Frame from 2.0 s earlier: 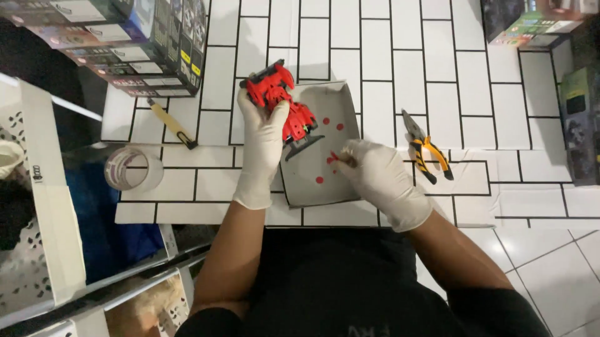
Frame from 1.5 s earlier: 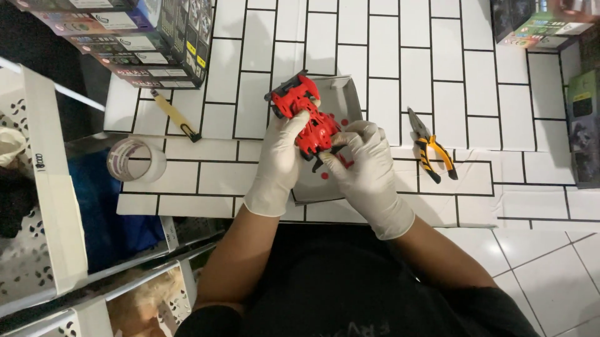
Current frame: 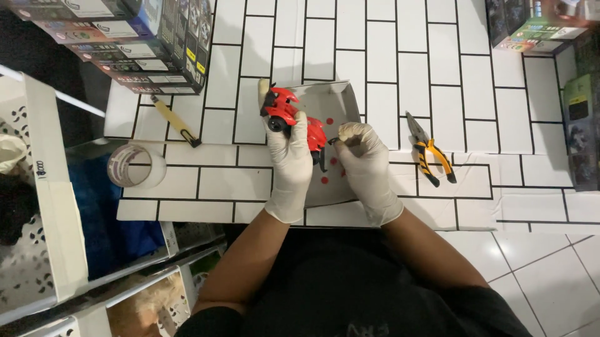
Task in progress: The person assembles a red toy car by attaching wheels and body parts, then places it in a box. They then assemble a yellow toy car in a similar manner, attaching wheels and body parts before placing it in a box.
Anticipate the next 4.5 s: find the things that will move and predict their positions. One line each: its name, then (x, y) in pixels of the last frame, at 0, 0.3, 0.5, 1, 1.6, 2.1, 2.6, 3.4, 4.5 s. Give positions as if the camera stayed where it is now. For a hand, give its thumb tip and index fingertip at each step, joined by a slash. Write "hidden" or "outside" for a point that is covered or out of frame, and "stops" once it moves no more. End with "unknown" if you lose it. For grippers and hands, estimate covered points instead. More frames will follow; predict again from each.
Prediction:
red toy car body shell: (298, 120) (280, 117) (303, 126) (328, 140) (342, 138) (350, 151) stops
black toy car chassis: (292, 129) (275, 126) (296, 136) (308, 145) (298, 136) (318, 168) (297, 152) (306, 125) (306, 125)
small silver and blue motor: hidden hidden hidden hidden (304, 151) (317, 188) (297, 169) hidden hidden
metal axle with black wheel: hidden hidden hidden hidden hidden (342, 133) (347, 127) (351, 143) (341, 129)
metal axle with black wheel: hidden hidden hidden hidden (321, 153) (336, 194) (316, 172) hidden hidden
left hand: (299, 109)/(262, 88) (272, 107)/(264, 97) (295, 106)/(285, 95) (340, 134)/(329, 126) (278, 95)/(302, 110) (316, 141)/(312, 134) (291, 124)/(286, 118) (338, 143)/(331, 122) (339, 135)/(339, 118)
right hand: (336, 140)/(342, 138) (342, 150)/(343, 145) (357, 155)/(354, 158) (320, 162)/(327, 126) (332, 158)/(345, 129) (327, 142)/(329, 153) (356, 131)/(349, 124) (350, 145)/(350, 130) (341, 131)/(337, 125)

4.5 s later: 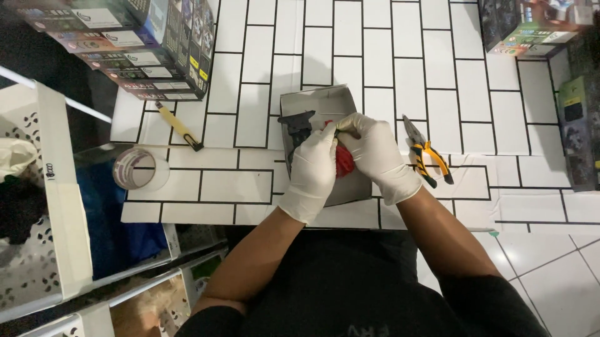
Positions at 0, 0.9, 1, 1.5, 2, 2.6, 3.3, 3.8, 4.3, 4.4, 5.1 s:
black toy car chassis: (298, 133) (298, 133) (298, 133) (298, 133) (298, 133) (298, 133) (298, 133) (298, 133) (301, 147) (303, 147) (311, 145)
metal axle with black wheel: (336, 133) (333, 115) (328, 116) (320, 115) stops
left hand: (335, 139)/(334, 123) (332, 126)/(334, 108) (331, 121)/(332, 106) (326, 159)/(321, 152) (323, 154)/(321, 152) (338, 140)/(339, 127) (356, 166)/(354, 153) (353, 154)/(347, 141) (290, 119)/(288, 101) (297, 130)/(288, 111) (321, 137)/(327, 116)
right hand: (336, 135)/(332, 130) (337, 116)/(331, 106) (345, 113)/(339, 101) (344, 125)/(345, 118) (352, 138)/(350, 145) (358, 141)/(356, 134) (338, 164)/(343, 154) (345, 149)/(340, 142) (344, 130)/(337, 125) (329, 135)/(324, 126) (316, 130)/(320, 119)

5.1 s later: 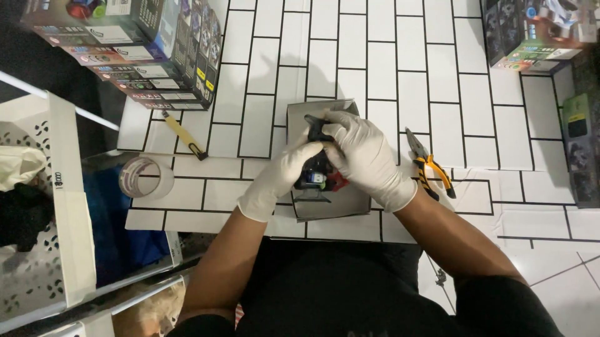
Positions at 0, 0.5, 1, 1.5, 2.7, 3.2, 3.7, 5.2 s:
black toy car chassis: (315, 159) (319, 179) (302, 166) (309, 172) (305, 172) (298, 164) (313, 159) (311, 153)
small silver and blue motor: (318, 178) (319, 198) (302, 183) (312, 188) (306, 187) (297, 180) hidden (315, 172)
small red screwdriver: hidden hidden (333, 144) (327, 158) (328, 151) (338, 152) (339, 165) hidden
left hand: (326, 150)/(331, 129) (327, 167)/(333, 150) (302, 135)/(313, 145) (319, 131)/(315, 140) (310, 140)/(299, 139) (300, 132)/(293, 131) (312, 130)/(322, 137) (310, 121)/(304, 112)
right hand: (321, 143)/(324, 131) (326, 164)/(331, 155) (326, 143)/(325, 130) (316, 151)/(316, 150) (314, 150)/(313, 144) (326, 153)/(329, 149) (323, 160)/(321, 145) (329, 161)/(324, 174)

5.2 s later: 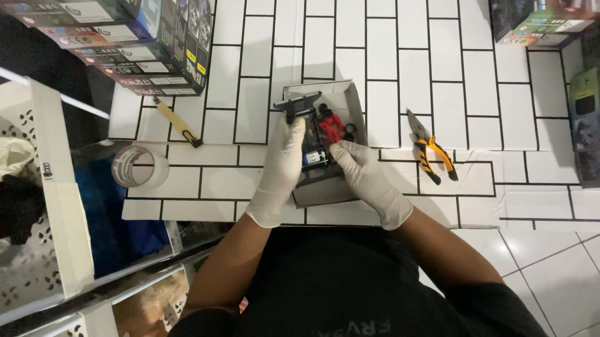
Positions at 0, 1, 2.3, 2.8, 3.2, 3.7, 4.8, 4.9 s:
black toy car chassis: (308, 138) (307, 121) (306, 142) (306, 134) (309, 125) (334, 140) (322, 164) (321, 170)
small silver and blue motor: (313, 157) hidden hidden hidden (319, 138) (354, 129) (331, 155) (334, 158)
metal axle with black wheel: hidden hidden hidden hidden (308, 158) hidden (382, 141) (368, 152)
left hand: (307, 103)/(300, 95) (303, 125)/(287, 102) (334, 119)/(335, 109) (297, 122)/(287, 97) (297, 107)/(279, 93) (242, 124)/(270, 86) (341, 147)/(329, 130) (343, 153)/(330, 130)
right hand: (327, 146)/(323, 159) (381, 143)/(379, 141) (361, 130)/(355, 120) (354, 143)/(350, 143) (340, 157)/(354, 144) (355, 133)/(357, 126) (375, 140)/(366, 139) (345, 156)/(347, 141)

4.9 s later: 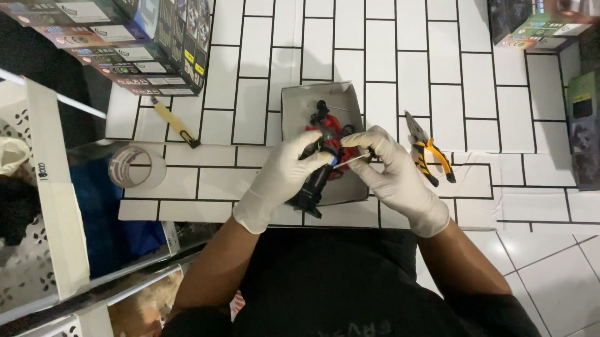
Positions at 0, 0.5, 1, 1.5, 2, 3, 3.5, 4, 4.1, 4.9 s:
black toy car chassis: (318, 173) (306, 191) (301, 177) (301, 163) (306, 165) (306, 165) (293, 165) (297, 164) (298, 165) (300, 171)
small silver and blue motor: (331, 160) (321, 162) (313, 163) hidden hidden hidden (303, 154) (310, 147) (314, 149) (315, 155)
metal axle with black wheel: (366, 155) (357, 146) (350, 139) (317, 145) (323, 140) (332, 130) hidden hidden hidden hidden
small black toy wheel: hidden hidden hidden hidden (352, 140) (323, 110) (310, 96) stops
left hand: (340, 155)/(328, 133) (332, 177)/(331, 148) (314, 166)/(307, 143) (315, 153)/(309, 164) (329, 118)/(322, 96) (335, 120)/(330, 121) (297, 173)/(271, 144) (296, 158)/(292, 146) (298, 160)/(296, 147) (297, 161)/(298, 152)
right hand: (342, 159)/(344, 143) (326, 152)/(331, 160) (347, 145)/(337, 135) (383, 124)/(379, 128) (343, 148)/(346, 134) (348, 127)/(343, 121) (342, 125)/(333, 120) (311, 158)/(307, 138) (313, 160)/(308, 140) (319, 165)/(311, 142)

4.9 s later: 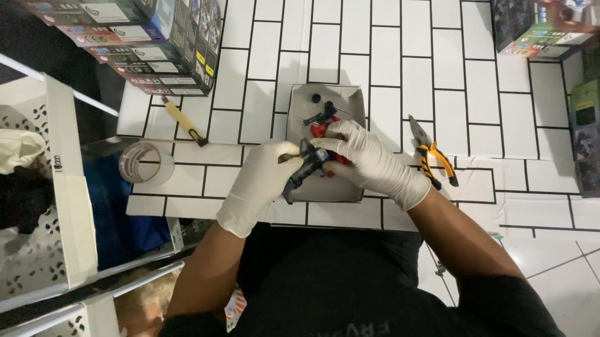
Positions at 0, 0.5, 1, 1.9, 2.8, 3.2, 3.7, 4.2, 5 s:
black toy car chassis: (306, 168) (306, 171) (306, 170) (303, 169) (280, 172) stops
orange and black pliers: (430, 152) (430, 152) (430, 152) (430, 152) (414, 151) (375, 167) (371, 161) (336, 162) (342, 164)
small silver and blue motor: (321, 154) (325, 162) (329, 163) (336, 164) (327, 147) (321, 154) (324, 147) (316, 134) (314, 136)
left hand: (303, 160)/(304, 152) (305, 167)/(307, 160) (301, 165)/(303, 155) (294, 166)/(297, 148) (321, 137)/(341, 137) (316, 140)/(341, 137) (321, 136)/(338, 142) (309, 129)/(319, 127) (307, 133)/(316, 128)
right hand: (324, 164)/(316, 142) (323, 171)/(323, 154) (322, 175)/(318, 148) (335, 164)/(335, 151) (406, 167)/(409, 142) (380, 184)/(367, 151) (377, 171)/(362, 148) (336, 182)/(333, 147) (338, 183)/(333, 148)

